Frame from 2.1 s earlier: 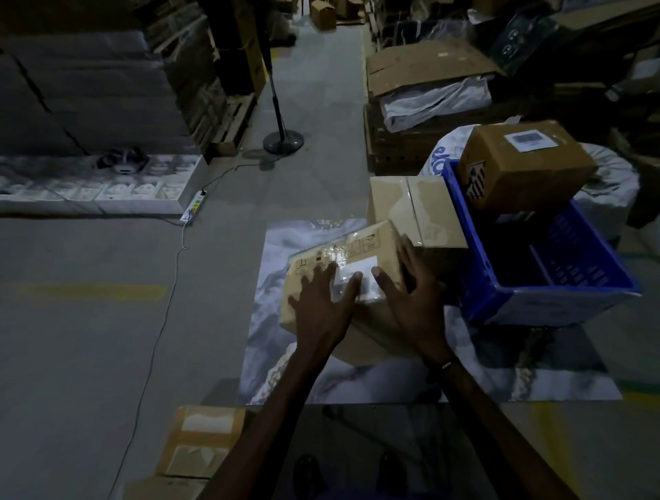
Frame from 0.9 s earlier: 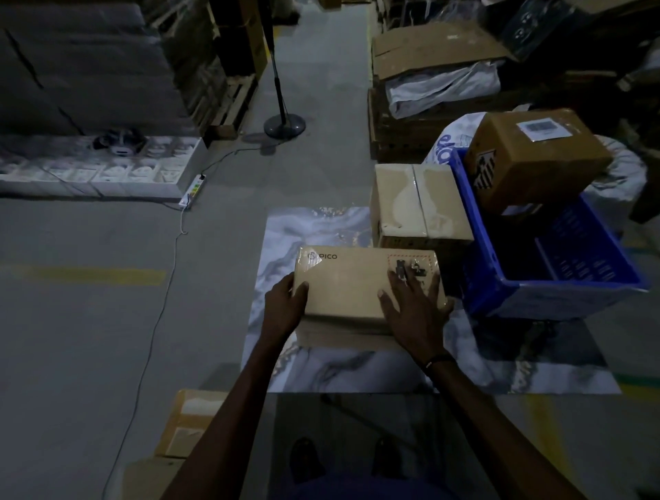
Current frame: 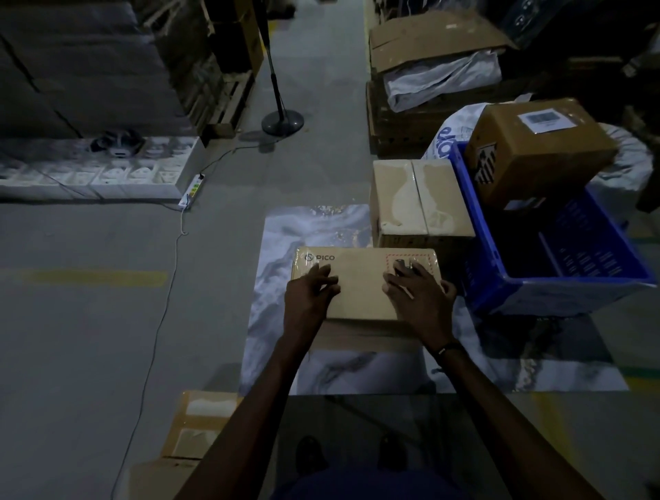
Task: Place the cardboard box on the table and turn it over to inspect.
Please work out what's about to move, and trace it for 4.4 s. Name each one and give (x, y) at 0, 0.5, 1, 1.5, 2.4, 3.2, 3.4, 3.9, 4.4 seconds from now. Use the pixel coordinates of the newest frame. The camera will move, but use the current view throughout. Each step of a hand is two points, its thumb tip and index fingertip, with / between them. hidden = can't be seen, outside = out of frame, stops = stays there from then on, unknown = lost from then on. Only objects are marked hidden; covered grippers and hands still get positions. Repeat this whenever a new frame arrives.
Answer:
tan PICO cardboard box with clear tape: (366, 294) (366, 294) (367, 293) (368, 294) (367, 298) (347, 284) (346, 284) (364, 284) (367, 284)
right hand: (390, 285)/(386, 275) (381, 286)/(383, 279) (385, 289)/(381, 272) (385, 292)/(383, 281) (397, 302)/(418, 273) (371, 248)/(378, 230) (385, 251)/(394, 242) (373, 258)/(389, 241) (375, 259)/(380, 254)

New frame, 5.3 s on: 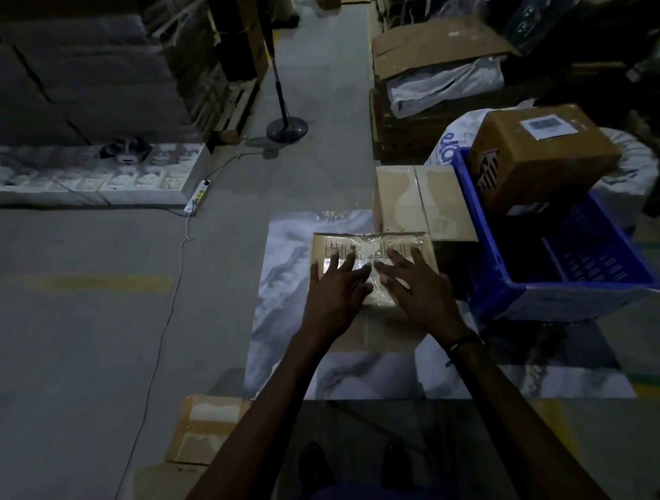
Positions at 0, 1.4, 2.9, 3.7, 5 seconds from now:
tan PICO cardboard box with clear tape: (374, 290) (356, 282) (331, 304) (331, 308) (325, 305)
left hand: (369, 282)/(369, 264) (339, 296)/(309, 256) (323, 364)/(299, 331) (336, 342)/(318, 304) (323, 369)/(318, 333)
right hand: (384, 275)/(377, 260) (374, 288)/(410, 246) (361, 350)/(368, 323) (341, 319)/(335, 300) (352, 367)/(351, 323)

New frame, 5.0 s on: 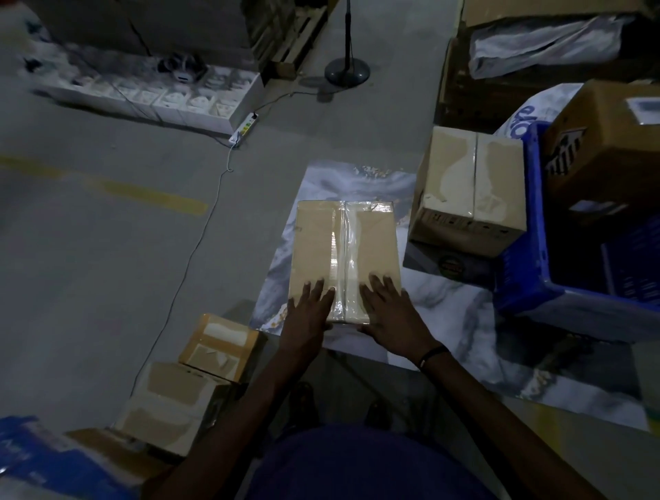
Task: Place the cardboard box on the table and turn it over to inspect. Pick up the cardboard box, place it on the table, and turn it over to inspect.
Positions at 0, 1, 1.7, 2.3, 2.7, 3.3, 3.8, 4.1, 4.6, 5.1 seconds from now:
tan PICO cardboard box with clear tape: (344, 261) (371, 176) (381, 164) (374, 183) stops
tan PICO cardboard box with barcode label: (170, 408) (170, 408) (170, 408) (170, 408) (170, 408) (170, 408) (164, 407) (160, 405) (117, 367) (157, 288)
left hand: (328, 319)/(331, 285) (348, 218)/(357, 194) (360, 206)/(365, 183) (289, 239)/(287, 236) (190, 369)/(189, 365) (148, 416)/(143, 428) (151, 420)/(153, 443) (156, 422)/(152, 437) (100, 391)/(95, 403) (109, 306)/(105, 310)
right hand: (357, 324)/(366, 283) (386, 227)/(390, 198) (394, 214)/(400, 185) (328, 240)/(320, 237) (230, 328)/(222, 328) (170, 379)/(176, 356) (180, 398)/(192, 376) (174, 398)/(182, 380) (148, 356)/(157, 330) (203, 290)/(224, 261)

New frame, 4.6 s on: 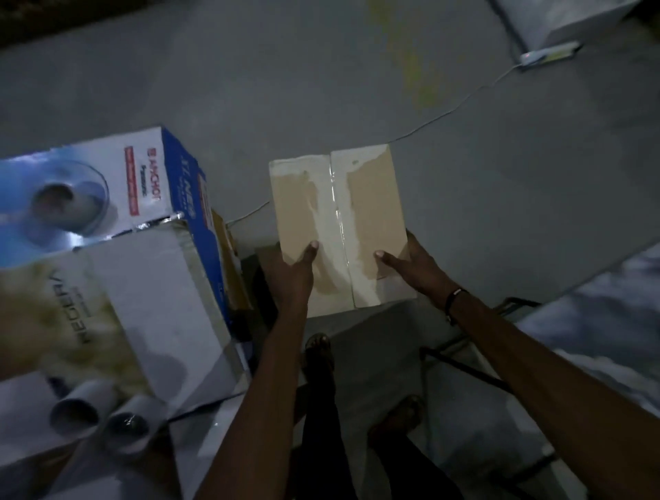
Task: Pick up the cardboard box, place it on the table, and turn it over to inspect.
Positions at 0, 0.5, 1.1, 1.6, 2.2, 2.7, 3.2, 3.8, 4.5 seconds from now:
tan PICO cardboard box with barcode label: (340, 229) (612, 254) outside outside outside outside outside outside outside
left hand: (316, 241)/(293, 240) outside/(545, 217) outside outside outside outside outside outside outside
right hand: (377, 250)/(393, 225) outside outside outside outside outside outside outside outside

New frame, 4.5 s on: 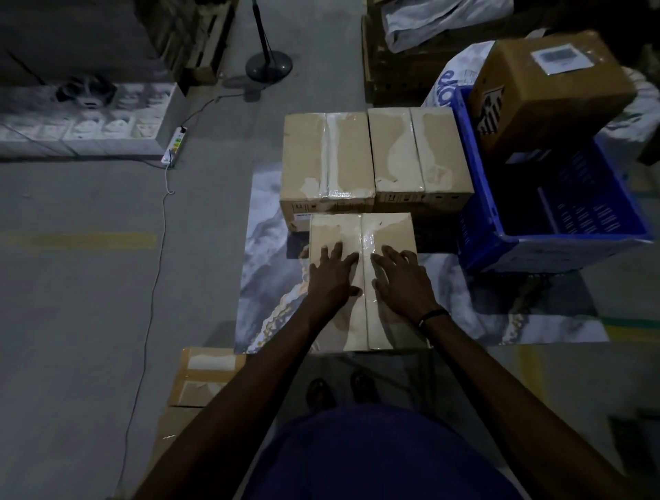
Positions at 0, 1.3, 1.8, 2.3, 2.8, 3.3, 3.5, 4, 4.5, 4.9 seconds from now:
tan PICO cardboard box with barcode label: (365, 280) (363, 281) (388, 323) (387, 267) (381, 251) (379, 247) (380, 248) (380, 248) (383, 251) (385, 261)
left hand: (360, 293)/(355, 251) (345, 355)/(341, 311) (360, 303)/(344, 282) (360, 227)/(345, 205) (373, 247)/(363, 219) (369, 249)/(368, 224) (372, 254)/(371, 231) (381, 263)/(385, 241) (345, 286)/(343, 256) (340, 288)/(344, 260)
right hand: (377, 282)/(377, 255) (394, 328)/(399, 306) (424, 282)/(428, 270) (410, 245)/(421, 215) (408, 236)/(406, 214) (401, 243)/(389, 227) (406, 248)/(390, 226) (402, 251)/(391, 225) (418, 276)/(420, 255) (425, 291)/(426, 263)

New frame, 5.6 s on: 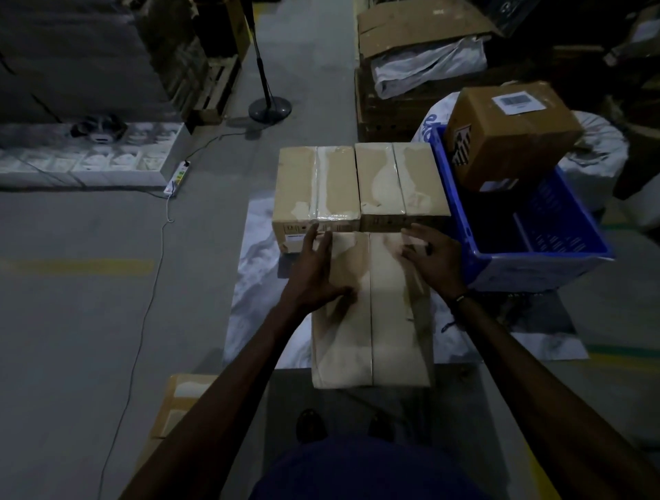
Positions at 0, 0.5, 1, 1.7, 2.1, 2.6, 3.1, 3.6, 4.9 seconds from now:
tan PICO cardboard box with barcode label: (371, 307) (369, 295) (368, 292) (367, 294) (368, 294) (367, 294) (367, 295) (368, 295) (367, 286)
left hand: (360, 291)/(330, 226) (354, 274)/(333, 230) (365, 298)/(358, 273) (362, 324)/(357, 300) (368, 338)/(364, 314) (366, 319)/(359, 288) (361, 312)/(357, 281) (357, 318)/(350, 291) (351, 269)/(353, 281)
right hand: (403, 252)/(407, 231) (384, 257)/(388, 243) (375, 291)/(375, 268) (377, 319)/(375, 292) (378, 333)/(375, 308) (375, 310)/(378, 287) (383, 304)/(386, 282) (385, 312)/(398, 289) (374, 278)/(377, 265)

